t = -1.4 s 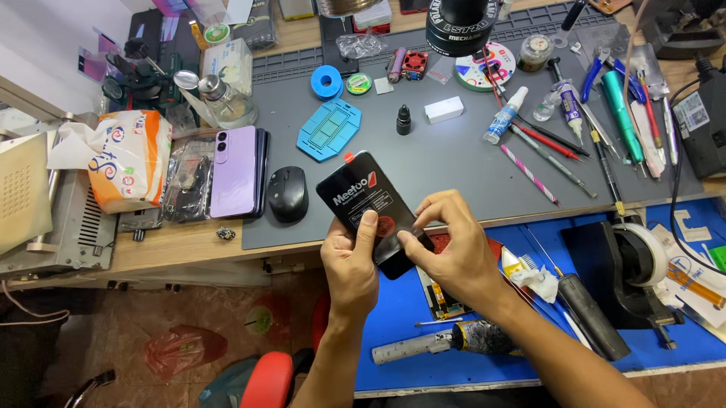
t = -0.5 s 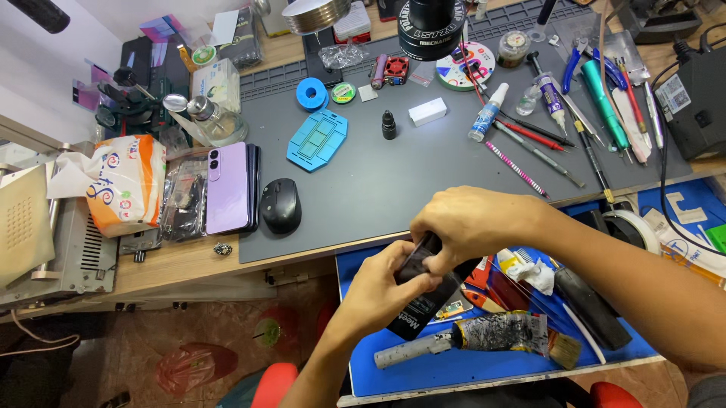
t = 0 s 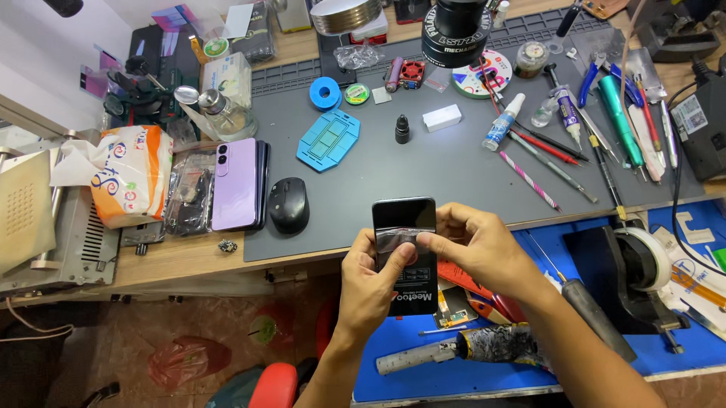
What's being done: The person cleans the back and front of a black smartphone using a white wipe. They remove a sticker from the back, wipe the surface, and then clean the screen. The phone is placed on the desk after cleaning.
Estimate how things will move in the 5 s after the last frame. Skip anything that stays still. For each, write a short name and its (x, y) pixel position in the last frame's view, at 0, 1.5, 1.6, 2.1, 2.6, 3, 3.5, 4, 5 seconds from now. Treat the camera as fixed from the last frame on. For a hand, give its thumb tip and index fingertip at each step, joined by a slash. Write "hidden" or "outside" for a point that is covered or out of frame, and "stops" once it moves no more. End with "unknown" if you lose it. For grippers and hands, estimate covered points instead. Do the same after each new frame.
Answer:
black smartphone with Meetoo film: (405, 256) (413, 270) (413, 271) (418, 281) (400, 263) (410, 280) (405, 307) (409, 297) (401, 288)
crumpled white wipe: hidden hidden hidden hidden (532, 276) (516, 237) (457, 244) (411, 250) (394, 242)
left hand: (413, 245)/(404, 244) (416, 267)/(415, 241) (410, 259)/(413, 238) (418, 266)/(422, 248) (395, 243)/(397, 226) (402, 245)/(413, 234) (406, 269)/(417, 251) (419, 270)/(410, 225) (401, 260)/(411, 245)
right hand: (427, 239)/(426, 228) (430, 257)/(424, 253) (429, 258)/(425, 254) (441, 240)/(439, 248) (527, 283)/(520, 261) (514, 240)/(507, 220) (463, 240)/(445, 234) (427, 254)/(412, 241) (396, 238)/(391, 224)

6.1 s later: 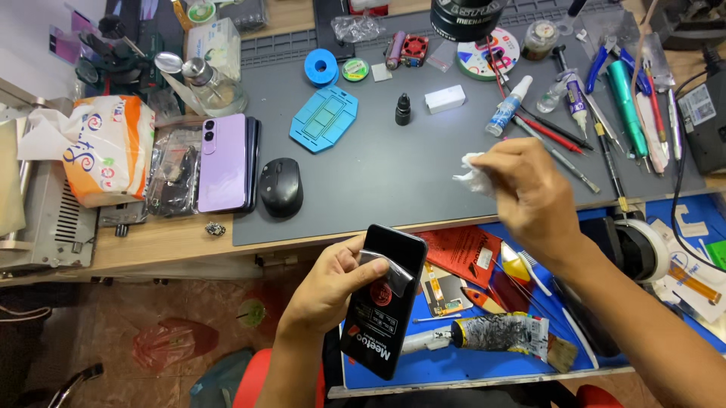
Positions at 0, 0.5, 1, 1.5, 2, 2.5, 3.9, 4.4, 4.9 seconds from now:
black smartphone with Meetoo film: (383, 300) (393, 281) (404, 290) (387, 269) (381, 264) (388, 292) (422, 290) (431, 279) (442, 277)
crumpled white wipe: (474, 175) (422, 228) (393, 219) (421, 193) (444, 204) (397, 218) hidden hidden (489, 262)
left hand: (393, 262)/(399, 246) (404, 249)/(408, 233) (417, 253)/(423, 238) (393, 244)/(399, 224) (386, 243)/(391, 225) (398, 271)/(372, 191) (413, 260)/(398, 289) (434, 258)/(438, 252) (440, 241)/(445, 227)
right hand: (489, 169)/(474, 162) (435, 243)/(424, 242) (412, 243)/(392, 231) (434, 201)/(422, 198) (457, 216)/(452, 211) (409, 245)/(394, 244) (326, 242)/(325, 129) (407, 225)/(399, 135) (709, 221)/(720, 227)

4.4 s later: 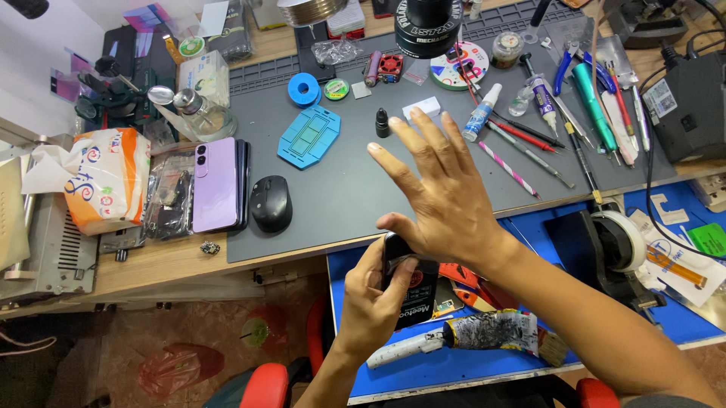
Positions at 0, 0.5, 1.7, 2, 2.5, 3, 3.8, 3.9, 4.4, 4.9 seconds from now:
black smartphone with Meetoo film: (412, 281) (425, 279) (488, 278) (481, 278) (482, 284) (446, 297) (370, 298) (374, 301) (375, 304) (385, 316)
left hand: (413, 260)/(417, 255) (420, 245)/(425, 231) (499, 247)/(506, 231) (493, 241)/(502, 230) (490, 260)/(494, 244) (448, 272)/(452, 264) (363, 255)/(380, 252) (366, 257)/(383, 245) (369, 259)/(386, 247) (380, 272)/(398, 248)
right hand: (379, 230)/(369, 148) (669, 207)/(680, 212) (658, 296)/(647, 303) (649, 307)/(636, 320) (679, 264)/(703, 226) (411, 242)/(432, 142) (471, 231)/(477, 154) (454, 201)/(473, 144) (405, 254)/(418, 150) (398, 234)/(396, 170)

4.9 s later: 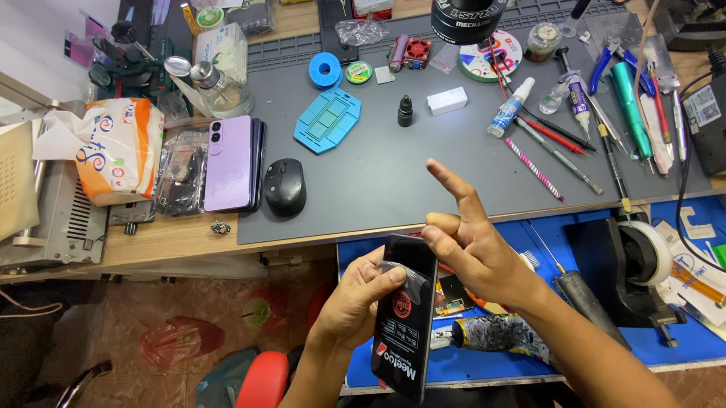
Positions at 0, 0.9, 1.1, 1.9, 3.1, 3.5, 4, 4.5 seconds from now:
black smartphone with Meetoo film: (405, 315) (395, 290) (398, 289) (397, 307) (455, 321) (459, 290) (481, 291) (497, 282)
left hand: (405, 270)/(422, 246) (397, 264)/(403, 251) (402, 265)/(407, 244) (395, 277)/(405, 252) (452, 301)/(442, 312) (467, 277)/(470, 255) (491, 267)/(497, 250) (512, 262)/(514, 242)
right hand: (428, 232)/(429, 165) (466, 267)/(449, 191) (454, 266)/(434, 192) (444, 268)/(436, 271) (421, 250)/(437, 181) (507, 210)/(518, 161) (697, 290)/(691, 284) (684, 319)/(674, 327)

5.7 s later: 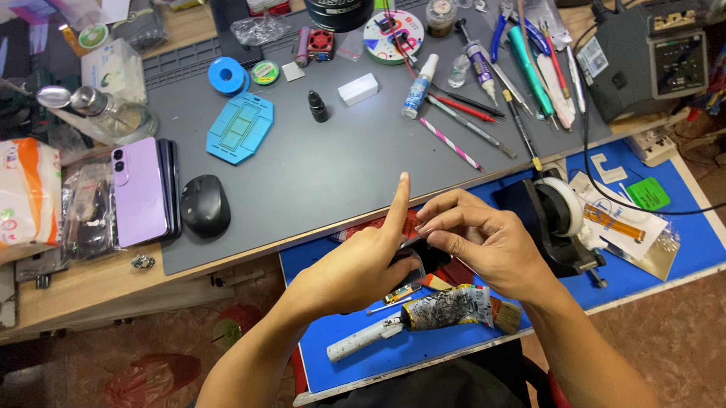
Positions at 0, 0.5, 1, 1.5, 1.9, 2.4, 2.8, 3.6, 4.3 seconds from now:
black smartphone with Meetoo film: (408, 263) (358, 282) (360, 286) (368, 274) (359, 272) (350, 304) (310, 276) (339, 291) (325, 295)
crumpled white wipe: (437, 243) (437, 243) (437, 243) (437, 243) (437, 243) (437, 243) (437, 243) (359, 241) (334, 238)
left hand: (417, 264)/(409, 177) (372, 271)/(361, 188) (367, 290)/(364, 202) (342, 293)/(363, 213) (366, 286)/(342, 205) (361, 289)/(335, 205) (310, 246)/(312, 222) (348, 259)/(351, 232) (335, 266)/(340, 238)
right hand: (430, 238)/(423, 239) (376, 247)/(366, 234) (370, 251)/(373, 258) (372, 243)/(362, 230) (371, 232)/(357, 252) (353, 243)/(384, 256) (404, 205)/(415, 229) (368, 248)/(351, 243) (341, 250)/(330, 245)

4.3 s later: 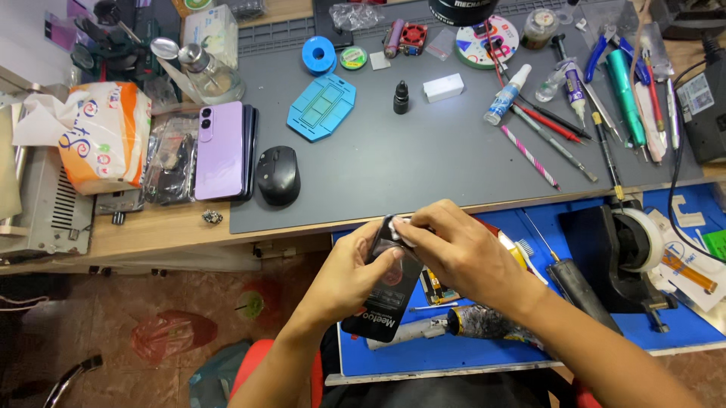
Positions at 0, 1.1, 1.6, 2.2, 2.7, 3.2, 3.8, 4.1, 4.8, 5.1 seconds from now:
black smartphone with Meetoo film: (386, 281) (382, 286) (382, 287) (370, 267) (374, 271) (379, 278) (364, 268) (368, 256) (396, 207) (434, 235)
crumpled white wipe: (398, 228) (390, 238) (388, 225) (452, 191) (420, 224) (397, 229) (411, 239) (466, 286) stops
left hand: (401, 255)/(407, 228) (395, 261)/(407, 238) (395, 259)/(406, 237) (377, 234)/(382, 210) (388, 237)/(392, 216) (393, 253)/(398, 228) (372, 244)/(379, 216) (369, 223)/(376, 208) (369, 198)/(347, 181) (364, 229)/(389, 194)
right hand: (411, 240)/(403, 233) (406, 249)/(397, 245) (399, 235)/(389, 229) (455, 204)/(449, 196) (426, 233)/(422, 217) (404, 233)/(408, 227) (417, 243)/(425, 239) (466, 251)/(450, 238) (420, 227)/(423, 224) (472, 228)/(461, 218)

